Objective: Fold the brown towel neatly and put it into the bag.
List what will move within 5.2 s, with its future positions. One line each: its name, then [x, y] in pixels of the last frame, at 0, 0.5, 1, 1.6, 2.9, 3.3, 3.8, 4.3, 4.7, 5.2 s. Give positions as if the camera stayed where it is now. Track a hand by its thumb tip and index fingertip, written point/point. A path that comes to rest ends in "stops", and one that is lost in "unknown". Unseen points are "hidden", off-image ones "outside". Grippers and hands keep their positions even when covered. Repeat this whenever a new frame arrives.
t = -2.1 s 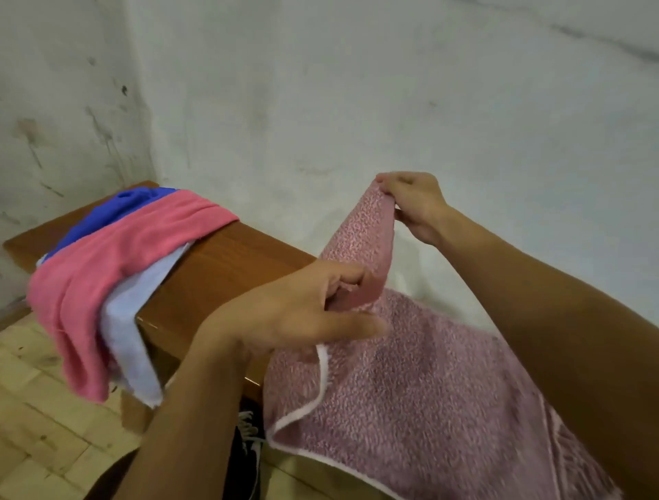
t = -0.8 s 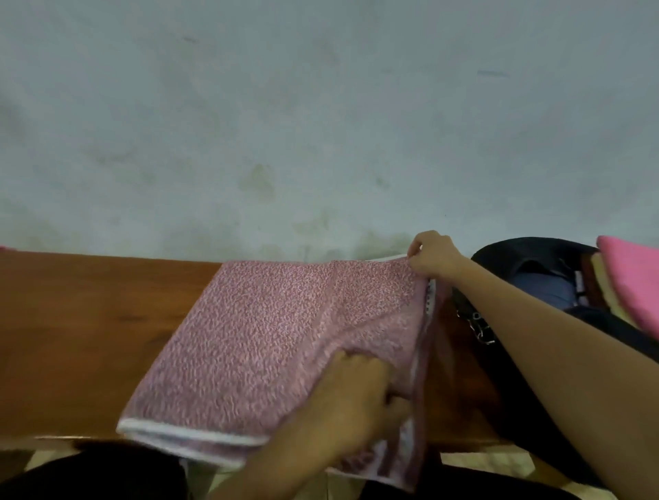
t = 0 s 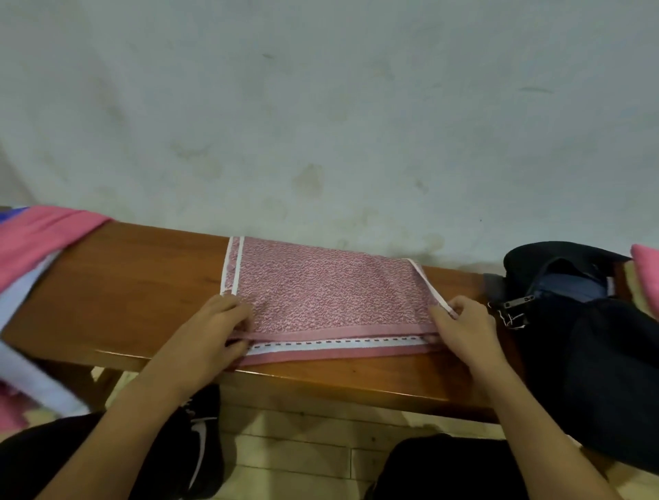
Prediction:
pinkish-brown towel with leaf pattern: [332, 301] [332, 302] [330, 304] [326, 305] [322, 306] stops
left hand: [247, 348]/[251, 338] [228, 330]/[244, 326] [238, 328]/[234, 323] [234, 349]/[238, 356] [252, 355]/[270, 337] [301, 357]/[301, 343] [305, 352]/[306, 343] [303, 349]/[305, 345] [298, 352]/[303, 343] [313, 361]/[307, 358]
right hand: [434, 307]/[437, 317] [451, 327]/[439, 322] [446, 315]/[439, 327] [436, 335]/[445, 343] [438, 346]/[423, 338] [404, 356]/[412, 351] [382, 359]/[384, 339] [368, 353]/[369, 345] [373, 348]/[364, 340] [381, 363]/[377, 367]

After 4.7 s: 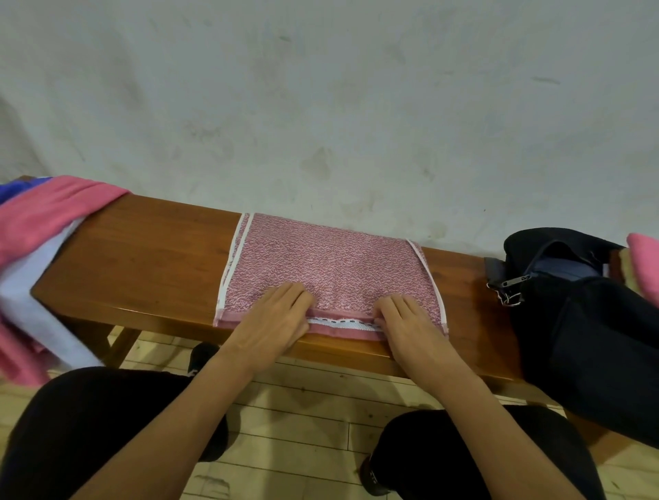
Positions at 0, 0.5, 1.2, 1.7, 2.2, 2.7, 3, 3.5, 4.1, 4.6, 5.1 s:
pinkish-brown towel with leaf pattern: [332, 277] [330, 280] [331, 280] [331, 280] [332, 284] [326, 276] [325, 278] [327, 274] [330, 275] [328, 269] [340, 191]
left hand: [306, 319]/[311, 310] [321, 326]/[315, 323] [307, 329]/[310, 322] [291, 328]/[293, 333] [236, 343]/[254, 321] [211, 291]/[223, 282] [215, 319]/[209, 309] [213, 321]/[223, 309] [223, 320]/[234, 311] [217, 294]/[222, 276] [192, 135]/[199, 130]
right hand: [377, 317]/[369, 310] [383, 331]/[380, 333] [397, 330]/[381, 327] [395, 336]/[383, 339] [401, 373]/[416, 339] [426, 337]/[415, 325] [434, 328]/[438, 327] [442, 322]/[436, 312] [447, 318]/[440, 307] [438, 314]/[448, 307] [498, 175]/[491, 167]

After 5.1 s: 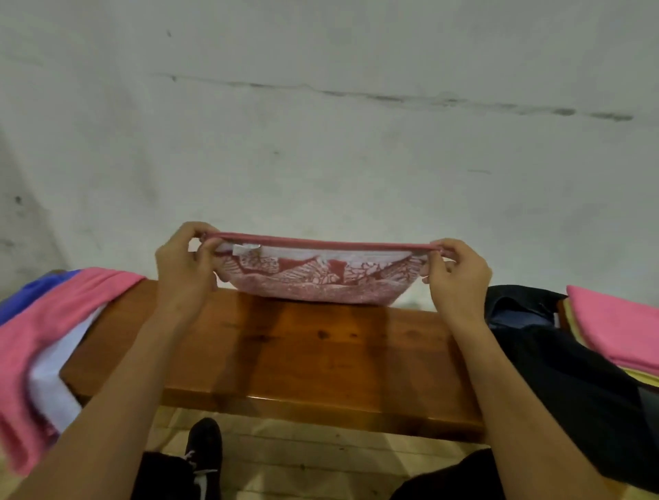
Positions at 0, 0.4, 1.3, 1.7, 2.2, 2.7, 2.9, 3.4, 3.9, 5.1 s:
pinkish-brown towel with leaf pattern: [321, 270] [315, 246] [333, 316] [328, 351] [323, 347] [322, 345] [324, 356] [326, 360] [326, 371] [330, 376]
left hand: [211, 238]/[216, 234] [196, 121]/[199, 118] [229, 291]/[234, 294] [232, 351]/[238, 354] [239, 336]/[241, 333] [245, 321]/[240, 316] [247, 326]/[241, 329] [250, 326]/[248, 326] [250, 334]/[252, 334] [250, 329]/[248, 328]
right hand: [437, 251]/[431, 246] [465, 159]/[456, 156] [437, 312]/[428, 318] [413, 379]/[407, 389] [411, 343]/[408, 346] [407, 324]/[407, 328] [409, 326]/[409, 326] [411, 330]/[412, 335] [411, 333]/[409, 344] [409, 333]/[412, 344]

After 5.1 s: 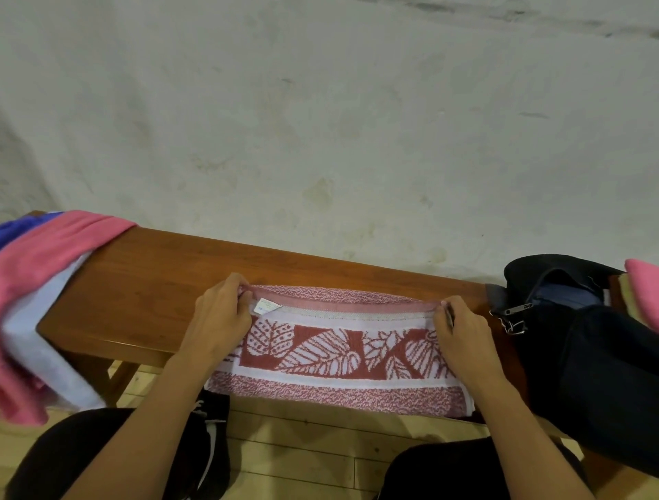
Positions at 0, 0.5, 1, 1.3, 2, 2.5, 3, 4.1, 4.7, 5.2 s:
pinkish-brown towel with leaf pattern: [344, 349] [343, 346] [343, 341] [339, 344] [343, 346] [340, 344] [337, 339] [340, 318] stops
left hand: [253, 292]/[252, 291] [259, 287]/[253, 285] [255, 281]/[249, 279] [249, 284]/[248, 281] [249, 289]/[251, 287] [251, 282]/[250, 289] [252, 275]/[250, 274] [339, 324]/[326, 283] [324, 304]/[303, 258] [337, 304]/[334, 274]
right hand: [437, 306]/[440, 318] [437, 298]/[437, 309] [429, 296]/[433, 303] [424, 307]/[423, 298] [435, 300]/[432, 303] [428, 299]/[431, 301] [426, 305]/[431, 278] [357, 320]/[370, 284] [372, 308]/[387, 279] [340, 307]/[347, 279]

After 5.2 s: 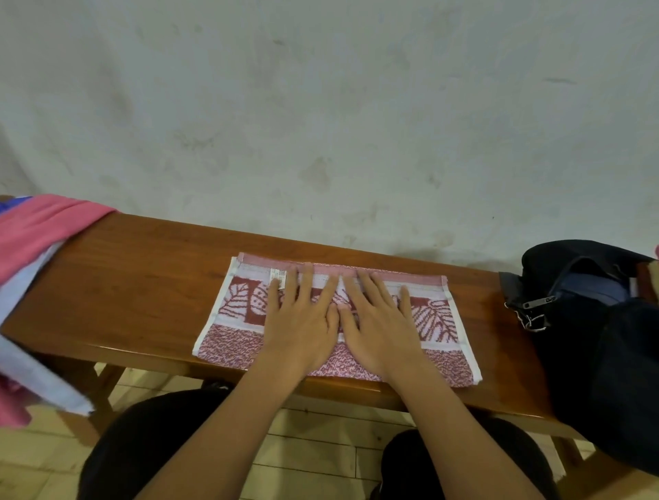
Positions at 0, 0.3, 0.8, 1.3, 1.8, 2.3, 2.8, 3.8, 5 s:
pinkish-brown towel with leaf pattern: [339, 320] [339, 320] [339, 320] [339, 320] [339, 320] [339, 320] [339, 320] [327, 310] [318, 312]
left hand: [337, 298]/[333, 264] [337, 293]/[334, 260] [322, 283]/[296, 248] [324, 286]/[302, 253] [322, 279]/[291, 246] [298, 269]/[275, 241] [252, 242]/[258, 240] [254, 264]/[259, 234] [321, 259]/[321, 216]
right hand: [341, 301]/[348, 269] [346, 300]/[350, 269] [355, 295]/[366, 263] [354, 297]/[365, 263] [372, 295]/[383, 263] [398, 290]/[419, 264] [379, 286]/[392, 253] [337, 343]/[338, 280] [341, 296]/[346, 258]

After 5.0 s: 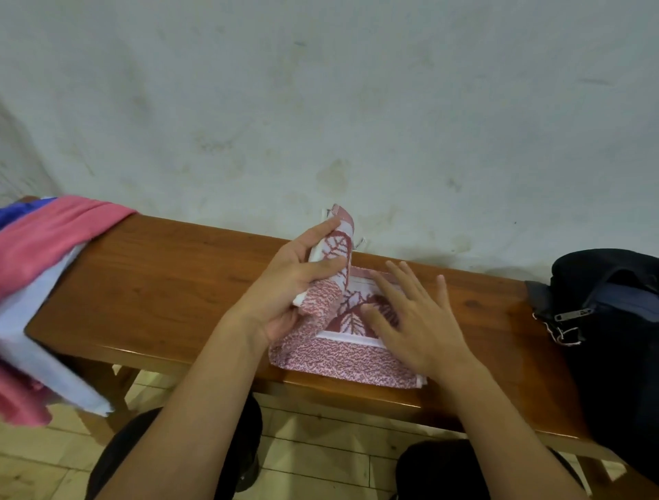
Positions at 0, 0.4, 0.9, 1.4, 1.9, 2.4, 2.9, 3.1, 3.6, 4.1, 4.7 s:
pinkish-brown towel with leaf pattern: [345, 322] [358, 315] [358, 316] [360, 320] [371, 341] [353, 364] [364, 354] [364, 356] [375, 348] [369, 335] [353, 332]
left hand: [348, 267]/[346, 222] [391, 300]/[397, 241] [391, 302]/[400, 248] [390, 281]/[397, 243] [382, 289]/[362, 274] [361, 300]/[361, 290] [370, 272]/[363, 268] [374, 274]/[366, 268] [369, 255]/[369, 252] [353, 314]/[355, 281] [343, 305]/[347, 269]
right hand: [365, 304]/[368, 265] [419, 279]/[415, 262] [394, 265]/[372, 270] [388, 281]/[375, 295] [406, 300]/[399, 291] [374, 304]/[375, 291] [418, 312]/[425, 324] [424, 314]/[425, 317] [358, 346]/[362, 293] [377, 297]/[381, 287] [351, 305]/[375, 266]

